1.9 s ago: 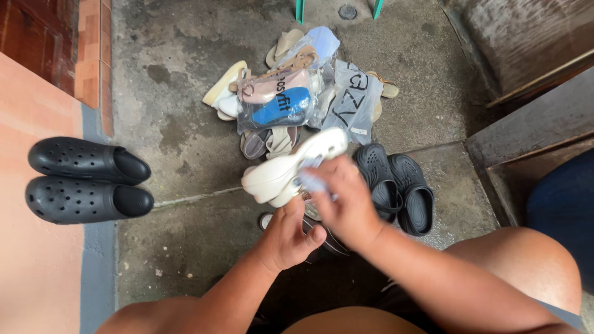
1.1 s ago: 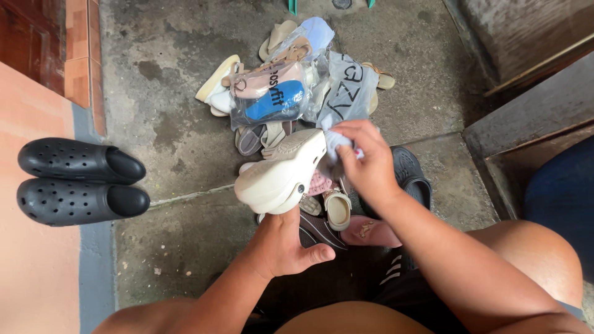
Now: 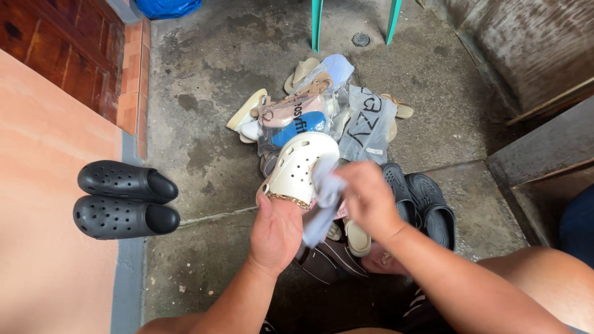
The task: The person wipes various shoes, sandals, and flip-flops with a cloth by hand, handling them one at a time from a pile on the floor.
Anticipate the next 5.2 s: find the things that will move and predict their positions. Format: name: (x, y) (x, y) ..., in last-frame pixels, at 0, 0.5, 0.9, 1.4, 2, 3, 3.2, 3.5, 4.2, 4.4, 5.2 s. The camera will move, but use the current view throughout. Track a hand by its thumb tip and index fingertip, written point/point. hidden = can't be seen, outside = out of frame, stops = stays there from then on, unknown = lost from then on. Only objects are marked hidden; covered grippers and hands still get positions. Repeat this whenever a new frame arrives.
white clog with gold chain: (297, 172) (296, 171) (297, 166) (291, 168) (275, 188) (283, 201) (284, 189) (285, 184) (287, 168) (292, 181) (285, 167)
pale lavender cloth: (324, 199) (323, 197) (327, 183) (333, 174) (305, 195) (292, 192) (305, 181) (343, 157) (299, 190) (324, 163) (343, 165)
left hand: (259, 196)/(298, 162) (278, 188)/(289, 168) (279, 182)/(287, 166) (304, 203)/(303, 179) (313, 223)/(301, 197) (292, 232)/(299, 221) (272, 220)/(288, 189) (253, 206)/(275, 173) (247, 191)/(286, 167) (258, 197)/(286, 173) (302, 185)/(297, 190)
right hand: (346, 186)/(334, 171) (328, 192)/(323, 181) (332, 176)/(340, 160) (338, 154)/(345, 146) (307, 204)/(304, 194) (315, 208)/(294, 195) (327, 197)/(306, 186) (343, 163)/(345, 142) (318, 212)/(297, 194) (334, 177)/(330, 151) (358, 160)/(350, 145)

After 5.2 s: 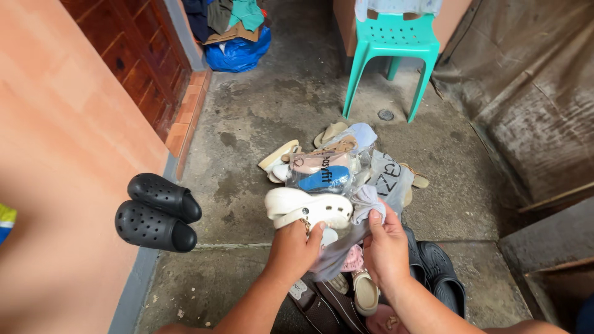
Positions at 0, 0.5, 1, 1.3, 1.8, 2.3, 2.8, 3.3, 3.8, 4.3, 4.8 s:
white clog with gold chain: (308, 208) (320, 222) (322, 199) (314, 233) (305, 210) (313, 233) (314, 226) (335, 255) (331, 260) (335, 265) (347, 287)
pale lavender cloth: (360, 213) (351, 231) (351, 188) (318, 216) (326, 225) (301, 215) (333, 220) (346, 223) (358, 257) (361, 258) (353, 236)
left hand: (321, 226)/(315, 230) (337, 252)/(330, 241) (344, 239)/(333, 216) (348, 275)/(350, 248) (329, 252)/(326, 223) (332, 259)/(327, 242) (333, 260)/(325, 236) (340, 296)/(339, 275) (347, 289)/(337, 250) (347, 296)/(343, 255) (358, 321)/(353, 284)
right hand: (375, 211)/(368, 197) (356, 234)/(347, 221) (352, 192)/(347, 172) (323, 223)/(314, 207) (334, 238)/(326, 214) (314, 219)/(301, 205) (350, 237)/(344, 218) (340, 218)/(333, 211) (349, 260)/(343, 245) (346, 256)/(350, 246) (347, 235)/(353, 230)

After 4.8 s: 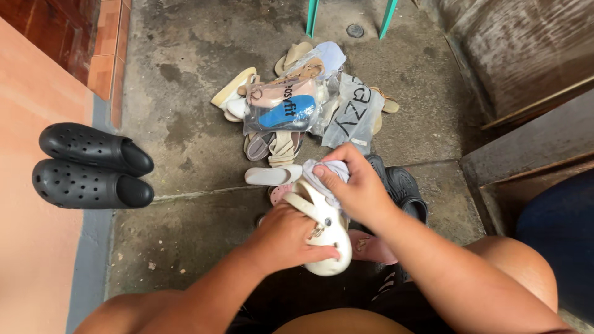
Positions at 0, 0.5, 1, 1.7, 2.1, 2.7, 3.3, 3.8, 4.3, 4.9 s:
white clog with gold chain: (323, 226) (307, 192) (294, 156) (289, 136) (287, 141) (292, 140) (302, 162) (280, 184) (285, 185) (308, 196)
pale lavender cloth: (327, 174) (323, 167) (320, 160) (309, 169) (317, 171) (316, 149) (352, 181) (307, 153) (330, 210) hidden
left hand: (336, 258)/(329, 223) (321, 213)/(310, 193) (272, 171)/(298, 153) (269, 160)/(286, 146) (268, 158)/(282, 144) (273, 157)/(287, 147) (305, 195)/(312, 179) (313, 204)/(310, 207) (293, 203)/(285, 187) (309, 206)/(284, 189)
right hand: (320, 174)/(326, 168) (315, 198)/(303, 194) (328, 162)/(316, 148) (308, 178)/(309, 171) (309, 169)/(310, 160) (311, 149)/(313, 144) (348, 152)/(350, 143) (331, 186)/(321, 176) (339, 177)/(339, 168) (316, 193)/(308, 177)

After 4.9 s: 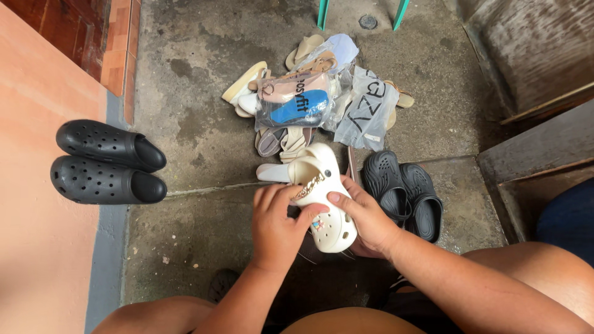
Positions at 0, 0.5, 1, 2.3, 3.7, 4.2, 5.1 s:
white clog with gold chain: (324, 197) (325, 211) (339, 198) (331, 184) (330, 198) (336, 193) (341, 188)
left hand: (325, 208)/(300, 189) (306, 204)/(309, 188) (307, 198)/(305, 188) (319, 203)/(324, 193) (306, 202)/(306, 183) (315, 195)/(317, 169) (320, 213)/(313, 200)
right hand: (332, 194)/(322, 178) (325, 219)/(317, 188) (344, 213)/(328, 173) (335, 207)/(330, 167) (329, 204)/(322, 179) (342, 186)/(329, 180) (374, 156)/(350, 167)

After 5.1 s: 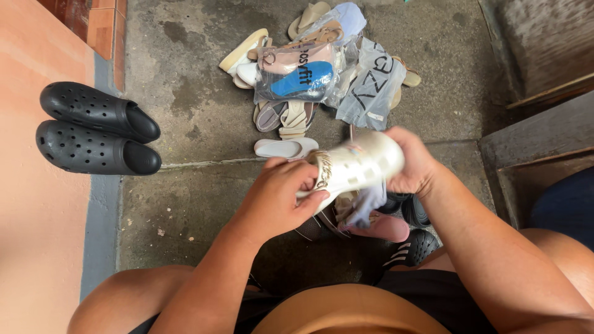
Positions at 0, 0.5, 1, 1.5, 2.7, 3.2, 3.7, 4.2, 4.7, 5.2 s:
white clog with gold chain: (345, 170) (328, 183) (338, 163) (335, 162) (309, 158) (294, 137) (316, 141) (278, 142) (290, 159) (300, 149)
pale lavender cloth: (368, 200) (337, 151) (360, 154) (345, 153) (330, 195) (331, 212) (345, 206) (340, 208) (335, 213) (330, 219)
left hand: (322, 196)/(315, 181) (333, 196)/(327, 179) (337, 190)/(332, 170) (336, 190)/(328, 161) (300, 178)/(307, 150) (280, 164)/(292, 137) (280, 154)/(283, 147) (253, 149)/(277, 132) (277, 160)/(284, 146) (305, 159)/(289, 132)
right hand: (380, 137)/(355, 148) (342, 157)/(335, 147) (365, 156)/(358, 146) (350, 160)/(344, 152) (346, 203)/(327, 192) (340, 208)/(327, 210) (368, 152)/(341, 156) (349, 180)/(342, 162) (311, 184)/(317, 181) (312, 200)/(303, 198)

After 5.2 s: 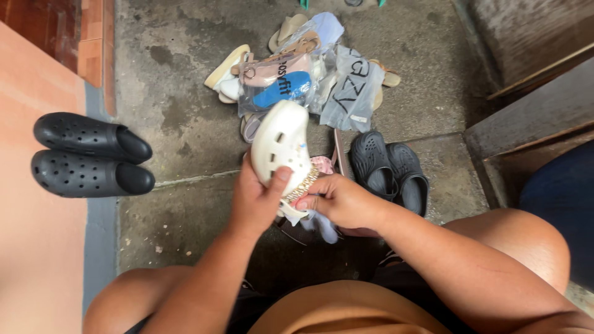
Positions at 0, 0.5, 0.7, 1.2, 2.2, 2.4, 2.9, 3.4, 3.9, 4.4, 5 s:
white clog with gold chain: (283, 158) (262, 155) (269, 164) (282, 179) (272, 171) (285, 179) (280, 179) (292, 184) (285, 181) (294, 181) (277, 164)
pale lavender cloth: (317, 223) (342, 179) (333, 182) (300, 177) (286, 184) (289, 182) (297, 179) (319, 185) (338, 190) (332, 194) (322, 199)
left hand: (287, 167)/(272, 143) (223, 140)/(269, 132) (225, 142)/(271, 132) (261, 160)/(282, 155) (274, 163)/(274, 150) (294, 178)/(281, 158) (277, 166)/(281, 153) (310, 191)/(290, 160) (301, 184)/(284, 159) (315, 191)/(288, 163) (271, 157)/(275, 146)
right hand: (299, 206)/(290, 204) (364, 168)/(339, 152) (340, 180)/(333, 151) (300, 179)/(309, 163) (306, 214)/(279, 197) (305, 201)/(298, 194) (297, 192)/(303, 185) (305, 210)/(308, 209) (307, 212)/(305, 206) (312, 214)/(313, 213) (316, 204)/(306, 183)

